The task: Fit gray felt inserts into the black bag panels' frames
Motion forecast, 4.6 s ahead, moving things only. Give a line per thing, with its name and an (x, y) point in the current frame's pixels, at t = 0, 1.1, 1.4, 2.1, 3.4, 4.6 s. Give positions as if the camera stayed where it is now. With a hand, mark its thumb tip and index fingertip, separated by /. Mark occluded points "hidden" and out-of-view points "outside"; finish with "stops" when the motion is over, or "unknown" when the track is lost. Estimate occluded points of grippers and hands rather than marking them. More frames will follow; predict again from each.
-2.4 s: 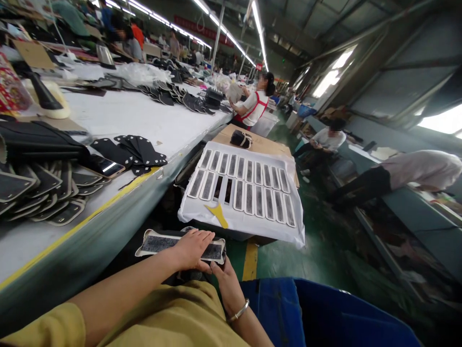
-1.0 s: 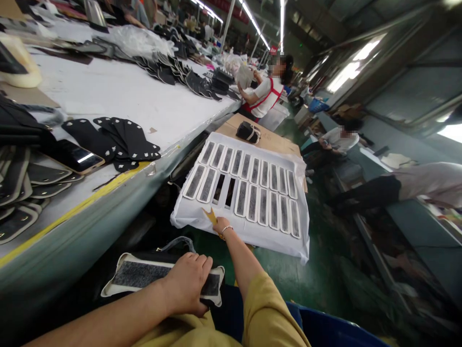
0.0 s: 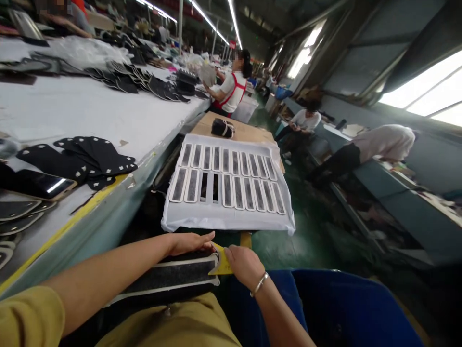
yellow plastic scraper tool: (223, 262) (223, 266) (222, 265) (225, 258) (230, 267) (240, 275)
black bag with gray felt insert: (166, 276) (170, 278) (171, 279) (175, 280) (178, 286) (178, 284)
left hand: (216, 233)/(219, 259) (220, 243)/(214, 257) (220, 244)/(209, 256) (211, 249)/(199, 264) (216, 256)/(206, 272) (216, 262)/(218, 257)
right hand: (228, 246)/(231, 259) (222, 247)/(226, 260) (222, 247)/(226, 258) (213, 244)/(221, 248) (219, 252)/(228, 256) (233, 258)/(240, 265)

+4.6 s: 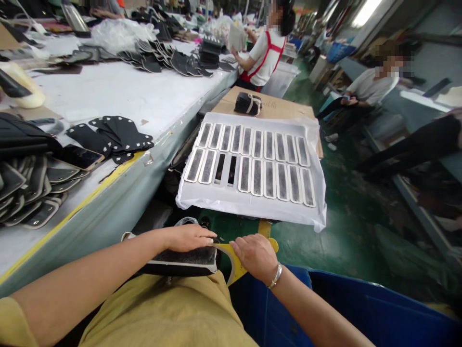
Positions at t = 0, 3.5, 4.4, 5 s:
yellow plastic scraper tool: (235, 260) hidden (229, 274) (226, 270)
black bag with gray felt insert: (173, 255) (164, 249) stops
left hand: (213, 242)/(218, 238) (212, 263)/(212, 231) (206, 255)/(219, 230) (206, 258)/(218, 232)

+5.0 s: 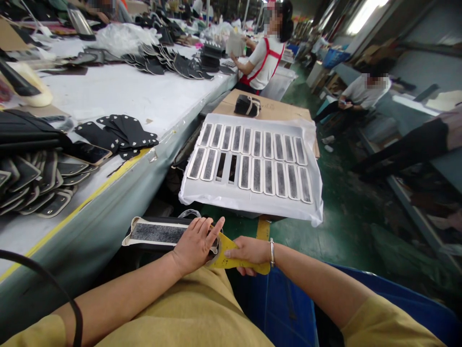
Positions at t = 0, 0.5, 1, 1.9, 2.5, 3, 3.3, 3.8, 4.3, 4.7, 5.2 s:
yellow plastic scraper tool: (230, 254) (228, 253) (229, 251) (230, 251) (249, 258) (256, 230) (247, 222) (243, 215) (202, 216) (175, 222) (151, 218)
black bag with gray felt insert: (172, 235) (171, 235) (171, 235) (170, 234) (171, 236) (171, 237) (171, 236) (170, 238) (165, 242) (163, 238) (162, 240)
left hand: (211, 245)/(223, 220) (212, 274)/(220, 222) (213, 268)/(219, 216) (213, 262)/(218, 214) (204, 253)/(211, 219) (207, 248)/(214, 225) (210, 250)/(216, 227) (211, 253)/(216, 228) (106, 207)/(130, 200) (116, 215)/(146, 216) (112, 214)/(145, 218)
right hand: (224, 254)/(241, 270) (221, 253)/(238, 268) (222, 251)/(237, 268) (223, 249)/(229, 265) (243, 249)/(235, 256) (244, 224)/(243, 225) (234, 215)/(230, 216) (236, 209)/(233, 211) (188, 212)/(198, 217) (172, 217)/(180, 218) (136, 207)/(152, 210)

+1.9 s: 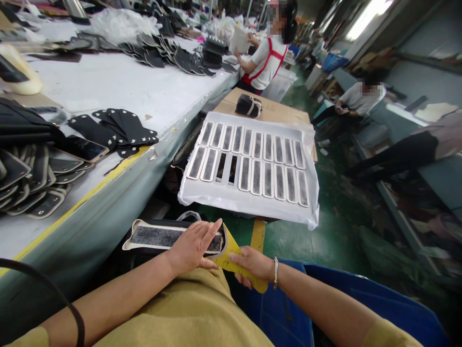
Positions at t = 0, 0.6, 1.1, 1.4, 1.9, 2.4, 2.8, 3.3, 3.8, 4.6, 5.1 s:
yellow plastic scraper tool: (234, 257) (254, 266) (263, 239) (253, 229) (249, 222) (208, 223) (178, 227) (152, 221) (144, 219) (152, 221) (168, 221)
black bag with gray felt insert: (173, 239) (173, 240) (173, 241) (174, 240) (172, 243) (169, 248) (166, 244) (163, 246) (166, 243) (165, 245) (164, 246)
left hand: (216, 269)/(223, 220) (208, 259)/(215, 224) (210, 254)/(218, 230) (214, 256)/(220, 233) (215, 259)/(219, 234) (107, 212)/(132, 203) (116, 218)/(147, 219) (112, 217)/(146, 221) (105, 223)/(145, 223) unknown
right hand: (227, 255)/(233, 272) (248, 256)/(239, 262) (251, 232)/(249, 232) (241, 223)/(235, 222) (243, 216)/(239, 217) (195, 219)/(203, 223) (176, 222)/(184, 222) (137, 209)/(153, 213) (121, 214)/(141, 214) (126, 220)/(146, 219) (147, 211)/(167, 214)

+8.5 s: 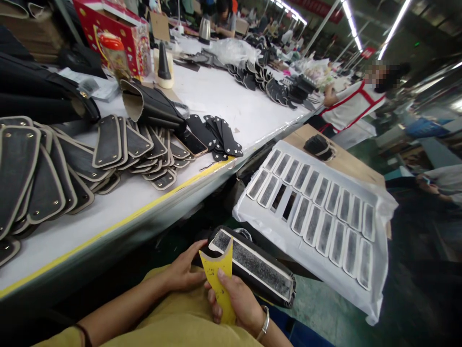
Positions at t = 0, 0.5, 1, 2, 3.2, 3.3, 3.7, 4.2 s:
yellow plastic scraper tool: (221, 279) (213, 279) (201, 272) (203, 267) (215, 271) (218, 273) (258, 296) (248, 213)
black bag with gray felt insert: (253, 267) (254, 266) (253, 263) (259, 263) (265, 267) (267, 271) (264, 277) (264, 275)
left hand: (209, 262)/(211, 239) (211, 248)/(206, 250) (211, 246)/(205, 249) (210, 220)/(225, 219) (229, 231)/(227, 225) (229, 235)/(225, 224) (213, 234)/(220, 228) (220, 236)/(224, 230)
right hand: (221, 266)/(207, 284) (214, 262)/(201, 279) (206, 249)/(190, 263) (210, 246)/(194, 257) (219, 253)/(205, 263) (221, 256)/(206, 266) (261, 282)/(243, 286) (241, 205)/(234, 213)

